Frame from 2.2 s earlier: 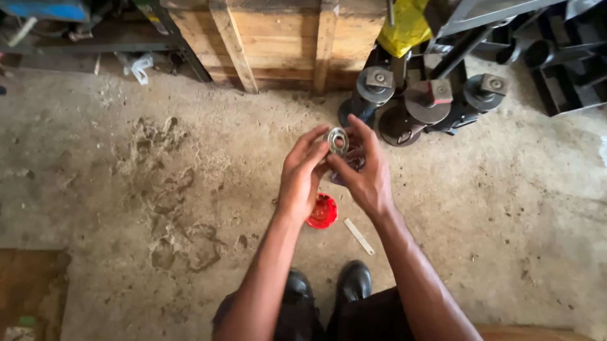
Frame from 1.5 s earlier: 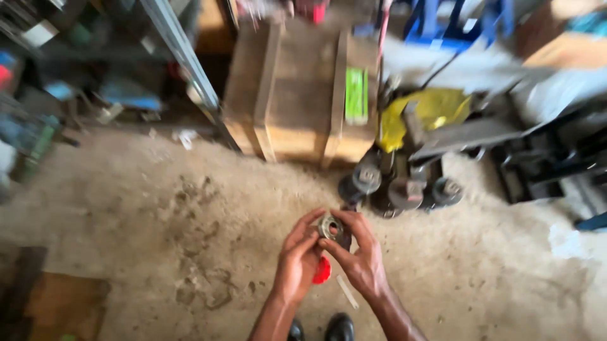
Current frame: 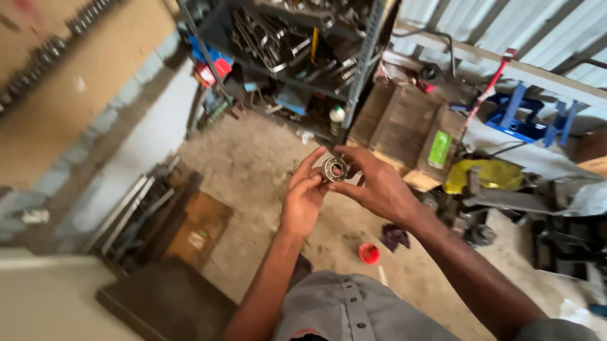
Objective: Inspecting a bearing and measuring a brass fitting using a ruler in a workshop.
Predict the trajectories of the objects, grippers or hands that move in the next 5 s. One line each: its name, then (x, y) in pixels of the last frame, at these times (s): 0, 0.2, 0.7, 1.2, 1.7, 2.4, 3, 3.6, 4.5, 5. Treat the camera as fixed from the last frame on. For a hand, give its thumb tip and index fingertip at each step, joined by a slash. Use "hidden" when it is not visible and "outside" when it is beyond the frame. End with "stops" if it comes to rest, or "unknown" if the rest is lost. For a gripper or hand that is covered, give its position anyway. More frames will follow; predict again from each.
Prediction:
steel ball bearing: (335, 170) (303, 159) (292, 157) (303, 85) outside outside outside hidden hidden hidden
left hand: (315, 179)/(323, 149) (284, 166)/(294, 139) (279, 164)/(285, 147) (288, 89)/(295, 75) outside outside outside outside (286, 63)/(310, 37) (231, 10)/outside
right hand: (331, 190)/(337, 147) (299, 178)/(300, 142) (296, 168)/(295, 142) (318, 84)/(310, 72) outside outside outside outside (282, 89)/(317, 74) outside

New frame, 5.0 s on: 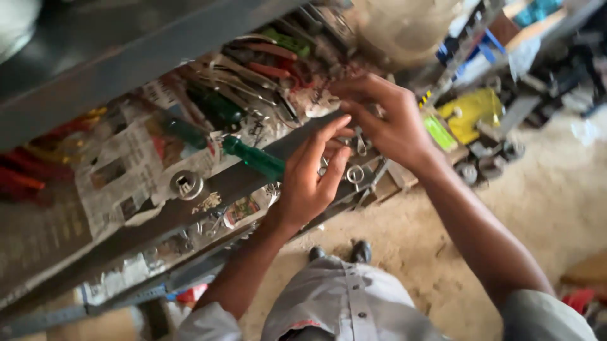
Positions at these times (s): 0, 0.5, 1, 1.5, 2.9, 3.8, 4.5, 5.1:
left hand: (344, 151)/(344, 117) (279, 165)/(255, 135) (176, 217)/(150, 197) (223, 222)/(211, 201) outside outside outside outside
right hand: (346, 103)/(338, 85) (271, 151)/(248, 131) (262, 150)/(253, 137) (280, 103)/(285, 100) outside outside outside outside

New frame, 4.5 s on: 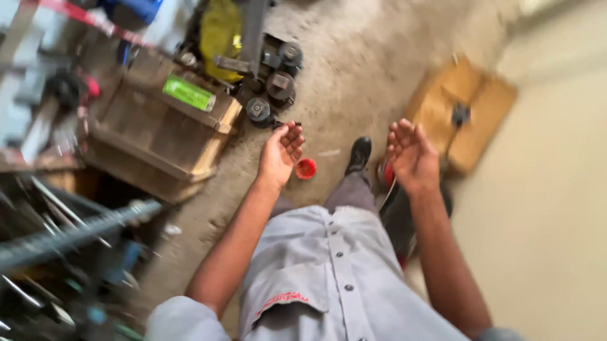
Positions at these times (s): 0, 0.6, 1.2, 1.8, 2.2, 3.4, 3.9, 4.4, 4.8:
red plastic grease cup: (305, 169) (305, 169) (305, 169) (278, 177) (249, 158) outside outside stops
left hand: (285, 130)/(291, 125) (314, 148)/(315, 145) (282, 200)/(281, 201) (276, 187)/(274, 185) (247, 172)/(243, 167) outside outside (277, 5)/(269, 4) outside
right hand: (421, 131)/(403, 127) (342, 104)/(334, 114) (296, 170)/(294, 167) (287, 165)/(284, 165) (263, 151)/(263, 150) outside outside outside outside

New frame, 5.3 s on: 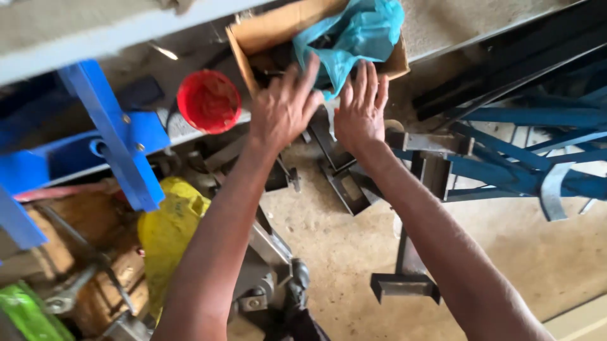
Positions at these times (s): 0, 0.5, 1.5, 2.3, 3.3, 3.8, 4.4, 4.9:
teal plastic bag of parts: (349, 40) (349, 40) (340, 49) (345, 52) (335, 69) (315, 74) (309, 76) (308, 60)
left hand: (317, 90)/(302, 50) (321, 106)/(299, 92) (319, 111)/(301, 62) (314, 109)/(292, 93) (318, 104)/(298, 98) (314, 103)/(298, 101) (300, 114)/(287, 114) (300, 80)/(297, 57)
right hand: (335, 109)/(352, 70) (331, 107)/(344, 66) (317, 91)/(318, 90) (335, 85)/(359, 33) (339, 81)/(346, 63) (329, 83)/(337, 80) (296, 108)/(304, 108) (308, 88)/(310, 85)

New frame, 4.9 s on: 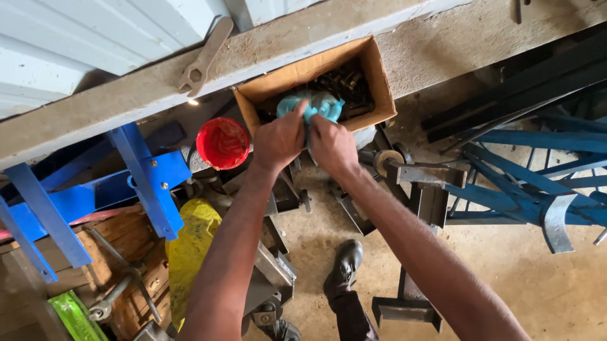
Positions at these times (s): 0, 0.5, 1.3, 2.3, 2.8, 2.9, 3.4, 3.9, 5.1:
teal plastic bag of parts: (311, 107) (297, 109) (282, 114) (281, 109) (286, 108) (286, 107) (279, 107) (277, 107) (261, 106)
left hand: (305, 121)/(302, 102) (280, 120)/(276, 124) (274, 122)/(270, 125) (280, 125)/(276, 127) (286, 125)/(281, 127) (286, 124)/(281, 126) (285, 125)/(279, 128) (284, 125)/(278, 126) (281, 119)/(278, 118)
right hand: (312, 127)/(315, 124) (295, 147)/(293, 139) (283, 155)/(287, 149) (278, 146)/(278, 145) (281, 146)/(283, 143) (281, 144)/(283, 143) (277, 144)/(280, 141) (275, 144)/(279, 138) (271, 141)/(277, 138)

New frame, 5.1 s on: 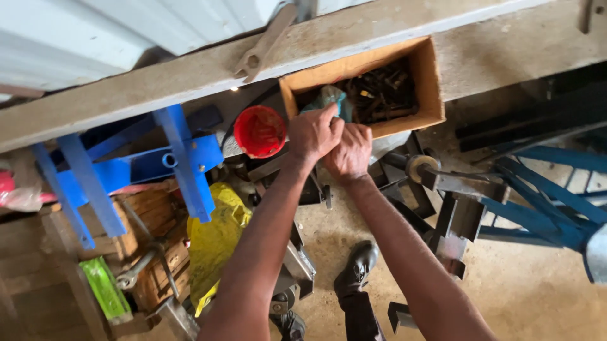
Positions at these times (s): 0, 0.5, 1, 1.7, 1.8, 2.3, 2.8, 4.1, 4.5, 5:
teal plastic bag of parts: (330, 101) (303, 113) (272, 159) (272, 159) (272, 159) (272, 159) hidden hidden hidden hidden
yellow plastic bag: (216, 237) (216, 237) (216, 237) (216, 237) (221, 223) (204, 224) (238, 163) (238, 163) hidden hidden
left hand: (337, 115)/(333, 113) (323, 98)/(312, 89) (296, 201)/(289, 183) (216, 274)/(214, 264) (214, 271)/(213, 261) outside/(28, 327) outside outside outside (182, 309)/(182, 307)
right hand: (323, 136)/(329, 134) (305, 130)/(312, 121) (327, 114)/(330, 110) (264, 292)/(259, 289) (254, 297)/(250, 295) (220, 307)/(227, 280) outside/(322, 328) outside outside (220, 286)/(217, 276)

